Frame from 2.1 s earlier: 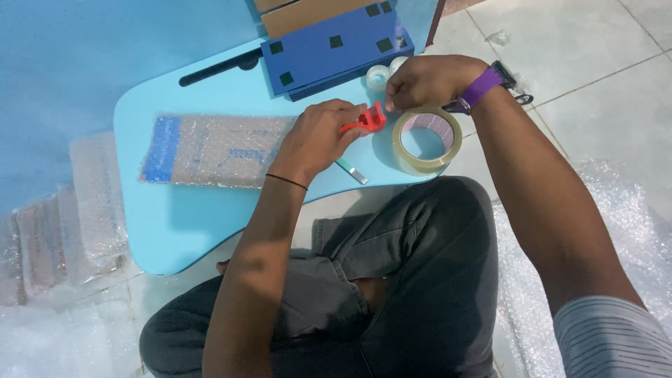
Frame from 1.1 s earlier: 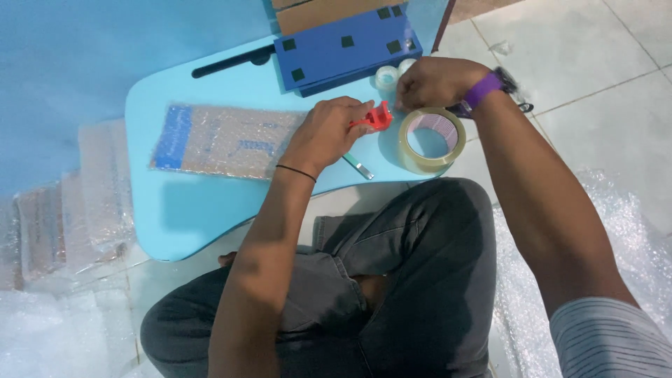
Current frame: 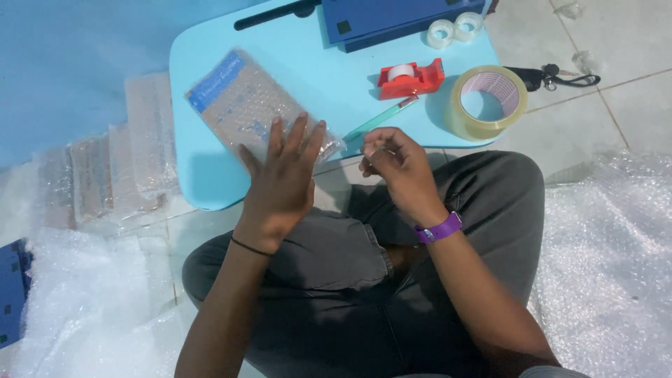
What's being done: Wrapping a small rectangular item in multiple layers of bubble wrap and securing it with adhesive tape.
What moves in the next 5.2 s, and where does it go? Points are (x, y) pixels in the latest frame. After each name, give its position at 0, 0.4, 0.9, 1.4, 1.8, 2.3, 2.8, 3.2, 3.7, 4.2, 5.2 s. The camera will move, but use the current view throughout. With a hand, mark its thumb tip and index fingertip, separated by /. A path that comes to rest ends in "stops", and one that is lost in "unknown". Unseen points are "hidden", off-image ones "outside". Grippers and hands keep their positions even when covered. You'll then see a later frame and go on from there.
bubble-wrapped cardboard package with blue stripe: (260, 113) (220, 76) (210, 56) (215, 69) (217, 79) (238, 85) (251, 95) (254, 106) (229, 115) (238, 122) (223, 149)
left hand: (302, 178)/(322, 125) (230, 125)/(157, 48) (207, 55)/outside outside (65, 21)/outside (80, 30)/(161, 7) (103, 36)/(177, 24) (158, 55)/(202, 32) (139, 89)/(177, 58) (136, 113)/(172, 75) (94, 178)/(114, 117)
right hand: (369, 150)/(365, 138) (303, 58)/(309, 6) outside outside outside outside (180, 12)/outside (200, 16)/(223, 11) (192, 17)/outside (166, 73)/(182, 74) (222, 114)/(227, 106)

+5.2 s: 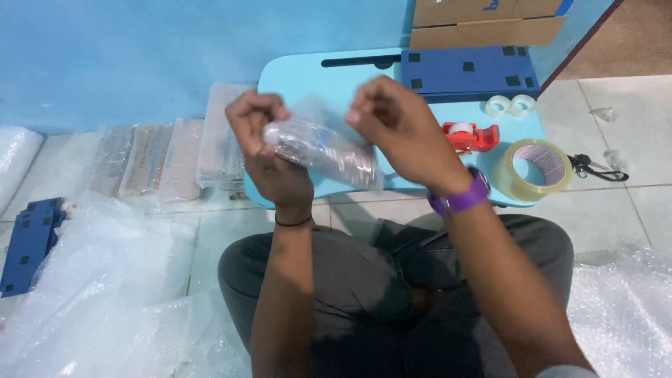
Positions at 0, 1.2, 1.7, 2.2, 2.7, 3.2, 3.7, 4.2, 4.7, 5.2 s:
bubble-wrapped cardboard package with blue stripe: (323, 149) (332, 145) (336, 145) (330, 135) (386, 123) (357, 135) (338, 127) (334, 110) (341, 114) (340, 120)
left hand: (263, 142)/(272, 99) (312, 201)/(314, 182) (328, 214)/(331, 195) (304, 155)/(301, 139) (329, 131)/(318, 108) (341, 157)/(323, 115) (324, 158)/(328, 151) (334, 168)/(342, 156) (335, 175)/(339, 147) (456, 146)/(469, 101)
right hand: (349, 119)/(355, 114) (392, 173)/(386, 142) (399, 163)/(393, 141) (403, 183)/(415, 153) (406, 142)/(412, 101) (395, 130)/(394, 97) (383, 141)/(383, 122) (468, 114)/(472, 85) (503, 108)/(502, 87) (492, 117)/(491, 119)

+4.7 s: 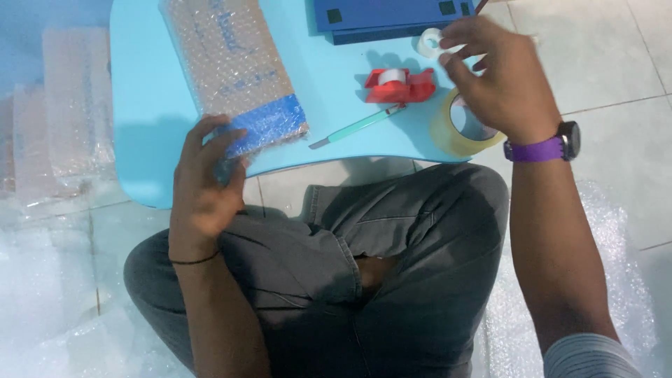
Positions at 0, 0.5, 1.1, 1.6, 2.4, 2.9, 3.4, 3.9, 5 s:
bubble-wrapped cardboard package with blue stripe: (236, 71) (237, 81) (237, 81) (237, 81) (237, 81) (237, 81) (237, 81) (237, 81) (238, 104)
red tape dispenser: (400, 86) (405, 89) (406, 88) (407, 85) (392, 91) (380, 85) stops
left hand: (245, 167)/(242, 131) (394, 111)/(410, 53) (389, 102)/(412, 61) (393, 97)/(415, 70) (384, 111)/(398, 52) (339, 193)/(346, 182) (320, 209)/(323, 197) (331, 217)/(320, 193) (267, 167)/(278, 140)
right hand: (448, 61)/(449, 32) (430, 66)/(427, 67) (436, 70)/(440, 66) (442, 79)/(444, 75) (452, 46)/(449, 43) (355, 189)/(356, 188) (331, 206)/(332, 206) (337, 206)/(334, 205) (346, 178)/(346, 160)

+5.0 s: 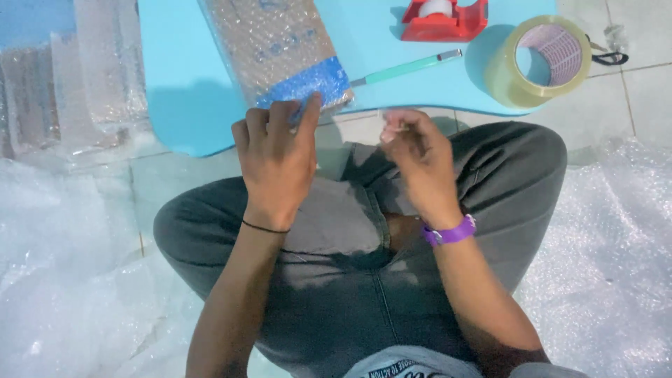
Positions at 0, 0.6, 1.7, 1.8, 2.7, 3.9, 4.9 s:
bubble-wrapped cardboard package with blue stripe: (275, 50) (319, 15) (335, 131) (339, 129) (407, 116) (392, 137) (363, 80)
left hand: (302, 122)/(314, 92) (314, 80)/outside (306, 282)/(271, 70) (301, 167)/(241, 38) (198, 105)/outside (250, 92)/(332, 12) (204, 49)/outside
right hand: (384, 140)/(386, 120) (416, 5)/outside unknown

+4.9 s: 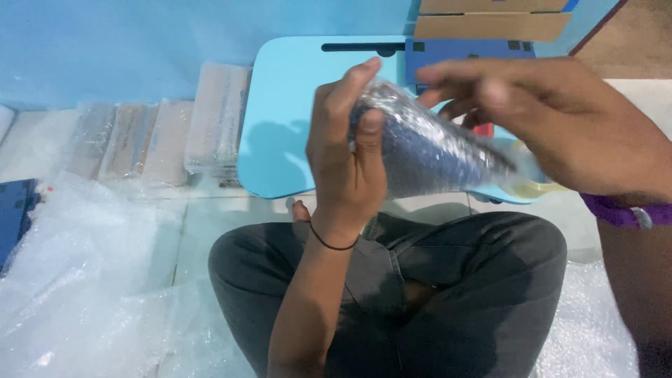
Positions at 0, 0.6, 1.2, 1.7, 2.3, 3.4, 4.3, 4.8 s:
bubble-wrapped cardboard package with blue stripe: hidden (370, 182) (409, 217) (395, 216) (412, 211) (389, 167) (373, 130) (362, 203)
left hand: (377, 118)/(373, 71) (368, 112)/(361, 79) (403, 192)/(402, 154) (369, 169)/(369, 159) (397, 235)/(398, 206) (378, 232)/(378, 216) (278, 148)/(266, 133) (338, 210)/(317, 166)
right hand: (487, 90)/(430, 75) (456, 155)/(474, 89) (471, 140)/(461, 133) (438, 198)/(439, 176) (435, 242)/(431, 232) (411, 243)/(407, 224) (443, 157)/(452, 123) (404, 239)/(401, 227)

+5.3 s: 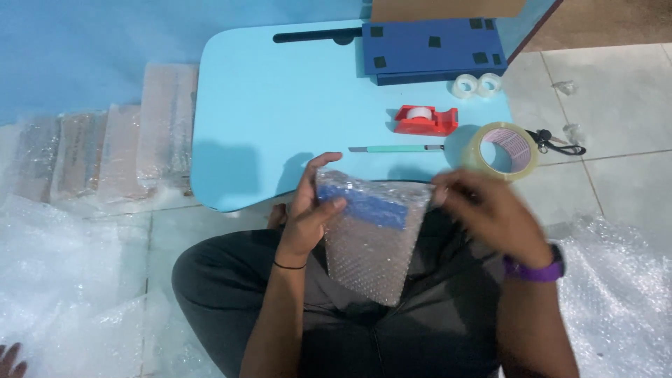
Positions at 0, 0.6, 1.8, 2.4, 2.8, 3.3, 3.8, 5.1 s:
bubble-wrapped cardboard package with blue stripe: (372, 233) (323, 179) (333, 170) stops
red tape dispenser: (425, 121) (429, 120) (407, 108) (400, 124) (405, 123) (411, 129) (426, 134) (444, 91)
left hand: (343, 205)/(336, 157) (285, 123)/(267, 92) (388, 127)/(357, 39) (388, 148)/(401, 106) (392, 148)/(404, 111) (402, 150)/(411, 106) (420, 156)/(418, 102) (443, 112)/(431, 42)
right hand: (443, 202)/(431, 191) (452, 137)/(447, 106) (438, 124)/(435, 99) (443, 109)/(441, 115) (457, 114)/(452, 110) (449, 118)/(454, 122) (469, 118)/(475, 125) (565, 95)/(556, 97)

